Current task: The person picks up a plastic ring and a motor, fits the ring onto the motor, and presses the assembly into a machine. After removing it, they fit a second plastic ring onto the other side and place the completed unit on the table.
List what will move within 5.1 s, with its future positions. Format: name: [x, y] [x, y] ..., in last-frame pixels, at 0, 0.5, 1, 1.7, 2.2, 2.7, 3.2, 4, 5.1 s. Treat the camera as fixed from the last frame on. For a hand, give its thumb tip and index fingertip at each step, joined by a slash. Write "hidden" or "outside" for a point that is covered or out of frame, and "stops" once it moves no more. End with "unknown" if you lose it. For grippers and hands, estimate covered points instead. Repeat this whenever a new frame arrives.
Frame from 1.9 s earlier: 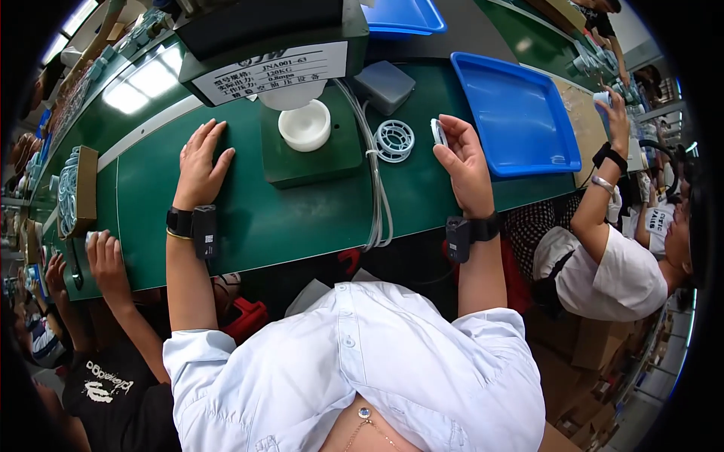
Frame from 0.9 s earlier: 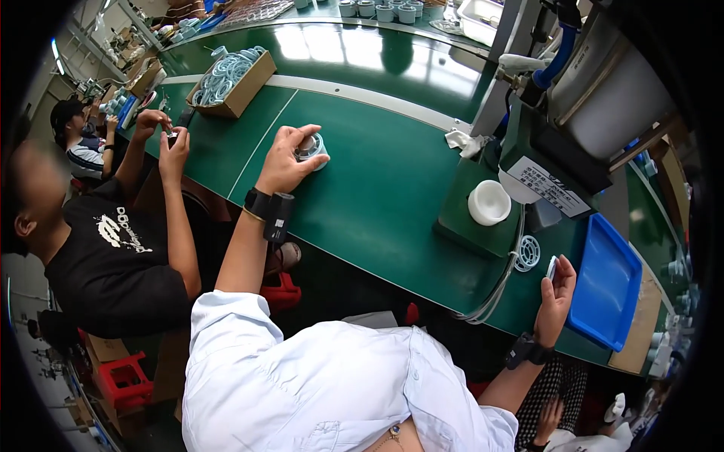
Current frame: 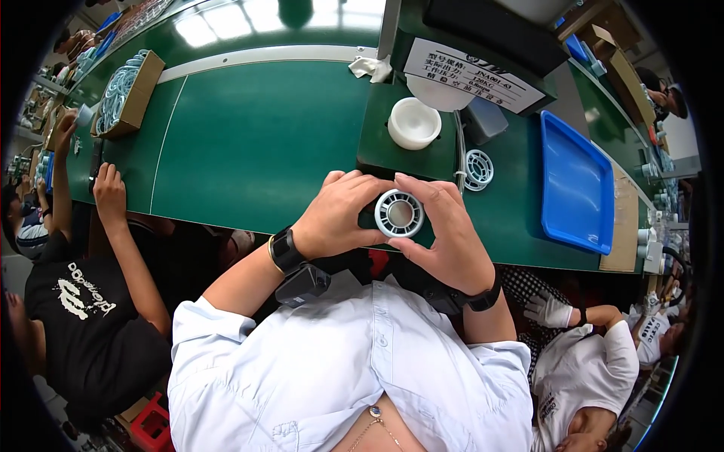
light blue cylindrical motor with wires: [398, 214] [398, 212] [385, 168] [418, 113] [417, 121] [429, 120] [584, 167] [606, 183] [606, 183]
light blue spoked plastic ring: [399, 214] [398, 211] [385, 168] [420, 102] [420, 113] [432, 113] [589, 164] [614, 182] [614, 182]
light blue spoked plastic ring: [478, 167] [478, 167] [478, 167] [478, 167] [478, 167] [478, 167] [478, 167] [484, 168] [525, 186]
left hand: [384, 238]/[395, 188] [386, 237]/[395, 185] [383, 204]/[386, 146] [422, 135]/[404, 112] [364, 112]/[361, 74] [335, 123]/[329, 92] [316, 123]/[316, 91] [328, 124]/[326, 92] [345, 125]/[340, 92]
right hand: [399, 242]/[399, 179] [397, 242]/[398, 178] [509, 193]/[518, 167] [503, 158]/[505, 138] [476, 148]/[475, 125] [418, 135]/[424, 107] [575, 163]/[592, 158] [475, 184]/[485, 156] [534, 183]/[522, 166]

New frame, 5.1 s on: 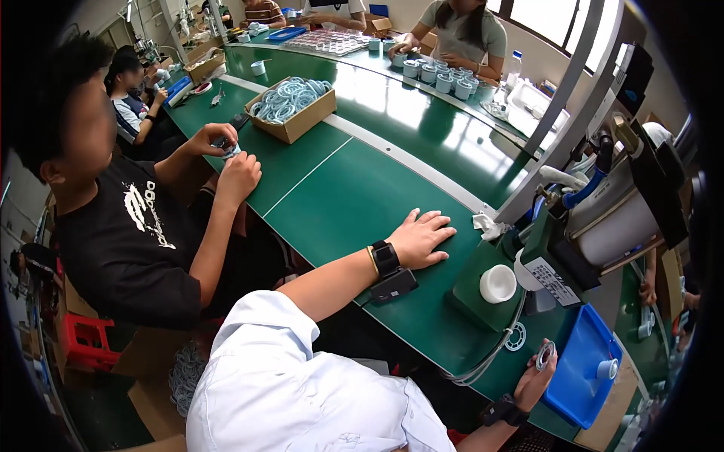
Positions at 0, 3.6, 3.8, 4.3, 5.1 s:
light blue spoked plastic ring: [544, 356] [544, 342] stops
right hand: [552, 356]/[549, 341] [535, 346]/[549, 333] stops

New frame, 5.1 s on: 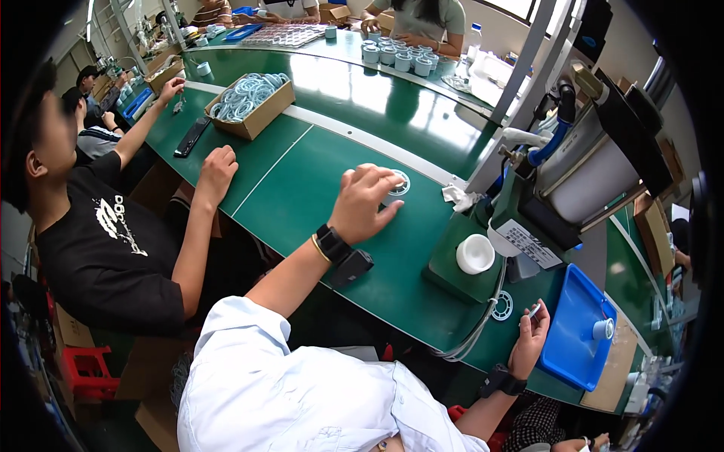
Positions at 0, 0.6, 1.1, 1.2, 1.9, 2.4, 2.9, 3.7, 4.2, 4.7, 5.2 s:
light blue spoked plastic ring: [535, 310] [524, 328] [448, 318] stops
light blue cylindrical motor with wires: [395, 184] [403, 268] [439, 320] stops
left hand: [399, 209]/[406, 182] [393, 284]/[414, 251] [422, 335]/[444, 302] stops
right hand: [525, 316]/[539, 301] [512, 335]/[533, 310] [427, 339]/[450, 299] [428, 337]/[451, 299] [427, 344]/[449, 296] [426, 340]/[447, 300] [424, 341]/[449, 299] [428, 342]/[451, 300] [431, 341]/[452, 300] [428, 341]/[452, 298] [429, 338]/[457, 302]

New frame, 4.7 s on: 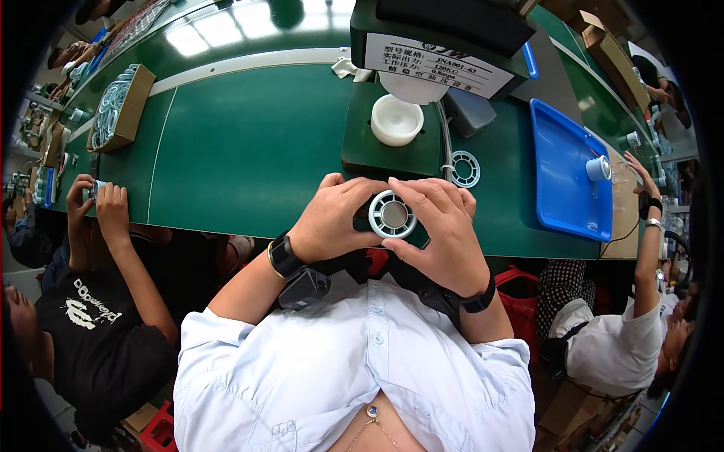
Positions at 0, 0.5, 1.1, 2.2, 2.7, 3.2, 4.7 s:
light blue spoked plastic ring: [393, 214] [396, 212] [492, 187] [524, 207] [519, 204] [492, 182] [492, 182]
light blue cylindrical motor with wires: [393, 214] [393, 214] [394, 215] [374, 216] [389, 218] [387, 208] [326, 95]
left hand: [383, 239]/[389, 190] [380, 240]/[388, 190] [386, 244]/[390, 196] [367, 237]/[379, 192] [378, 235]/[393, 195] [368, 239]/[381, 195] [380, 239]/[385, 185]
right hand: [391, 246]/[394, 187] [390, 242]/[403, 189] [483, 204]/[503, 175] [539, 213]/[485, 184] [531, 215]/[508, 182] [434, 237]/[419, 211] [466, 192]/[472, 176]

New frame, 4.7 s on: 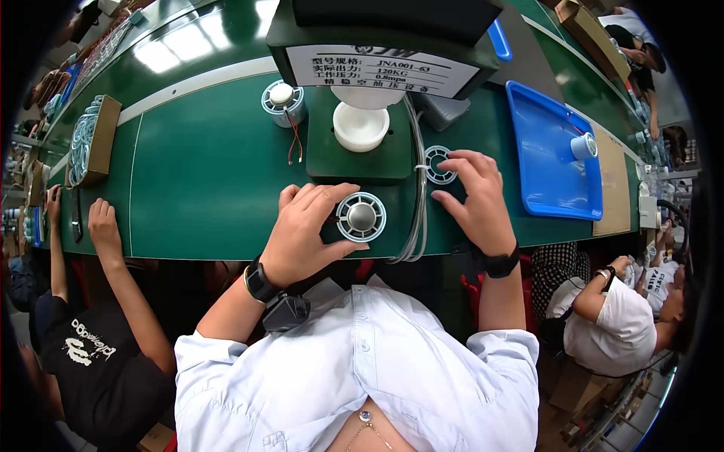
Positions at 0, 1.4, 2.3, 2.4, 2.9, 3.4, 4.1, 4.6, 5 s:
light blue spoked plastic ring: [440, 165] [470, 216] [360, 222] stops
light blue cylindrical motor with wires: [361, 217] [380, 210] [375, 217] stops
left hand: [357, 247]/[355, 191] [287, 122]/[277, 90] [357, 244]/[358, 194] [354, 244]/[357, 194] [360, 243]/[359, 196] [360, 244]/[358, 195] [363, 243]/[358, 195] [359, 244]/[357, 197] [354, 247]/[357, 194]
right hand: [445, 187]/[449, 169] [462, 233]/[475, 189] [373, 249]/[358, 188] [372, 249]/[360, 187] [369, 250]/[358, 186] [369, 248]/[360, 183] [373, 253]/[369, 179] [370, 249]/[368, 185] [365, 252]/[362, 185]

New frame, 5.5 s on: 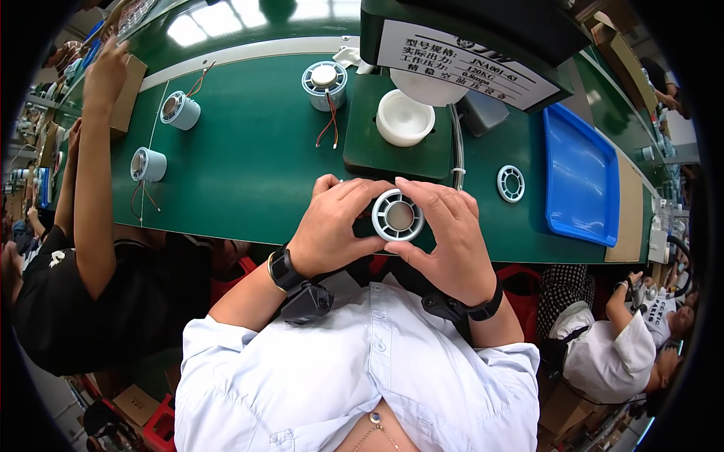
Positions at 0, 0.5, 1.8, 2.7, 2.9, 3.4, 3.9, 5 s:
light blue spoked plastic ring: [398, 216] [399, 215] [507, 210] [507, 199] [500, 198] stops
light blue cylindrical motor with wires: [398, 216] [399, 216] [390, 216] [371, 225] [378, 220] stops
left hand: [380, 238]/[391, 187] [383, 239]/[392, 187] [382, 237]/[384, 190] [365, 238]/[367, 198] [373, 245]/[377, 197] [370, 240]/[379, 207] [372, 243]/[375, 201] [369, 244]/[373, 209]
right hand: [395, 246]/[401, 184] [398, 247]/[405, 183] [542, 216]/[492, 169] [500, 216]/[514, 184] [420, 251]/[411, 225] [397, 242]/[385, 220] [386, 233]/[385, 203] [387, 235]/[382, 205]

